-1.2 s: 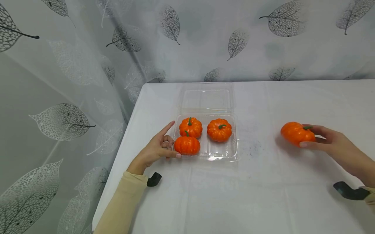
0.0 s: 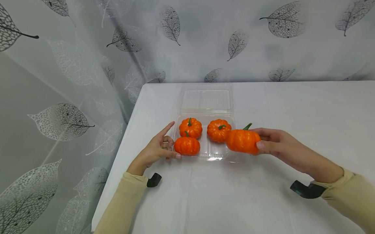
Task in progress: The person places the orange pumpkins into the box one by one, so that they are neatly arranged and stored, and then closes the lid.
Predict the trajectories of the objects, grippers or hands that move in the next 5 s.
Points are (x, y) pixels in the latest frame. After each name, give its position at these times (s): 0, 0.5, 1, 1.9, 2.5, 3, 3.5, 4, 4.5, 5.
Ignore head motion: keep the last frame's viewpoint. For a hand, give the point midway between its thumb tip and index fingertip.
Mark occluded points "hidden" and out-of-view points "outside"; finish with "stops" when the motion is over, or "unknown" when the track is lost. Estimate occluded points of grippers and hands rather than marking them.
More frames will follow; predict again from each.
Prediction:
orange toy pumpkin: (244, 141) (230, 145) (223, 147) (221, 147) stops
left hand: (179, 138) (179, 139) (179, 138) (179, 139) (179, 138) (179, 138) (179, 138) (179, 138) (178, 134) (166, 114)
right hand: (253, 140) (239, 141) (230, 145) (227, 147) (229, 146) (227, 149) (225, 149) (223, 149) (224, 149) (227, 144)

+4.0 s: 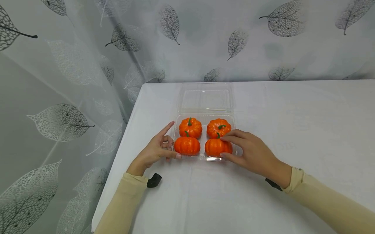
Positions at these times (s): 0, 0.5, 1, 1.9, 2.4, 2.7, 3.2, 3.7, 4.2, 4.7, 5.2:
clear plastic clamshell box: (204, 127) (204, 127) (204, 127) (204, 127) (204, 127) (204, 127) (204, 127) (204, 128) (205, 123) (205, 125) (203, 136)
left hand: (179, 139) (177, 134) (165, 114) (139, 80) (148, 92) (153, 93) (159, 93) (163, 91) unknown
right hand: (223, 149) (224, 149) (226, 145) (252, 74) (255, 82) (253, 88) (249, 89) (248, 88) (253, 81) (256, 87) (246, 126)

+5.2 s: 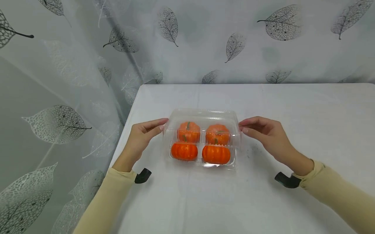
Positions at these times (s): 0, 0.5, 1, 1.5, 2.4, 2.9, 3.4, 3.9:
left hand: (166, 123) (168, 135) (169, 153) (170, 151) stops
right hand: (244, 128) (241, 140) (239, 158) (237, 169) stops

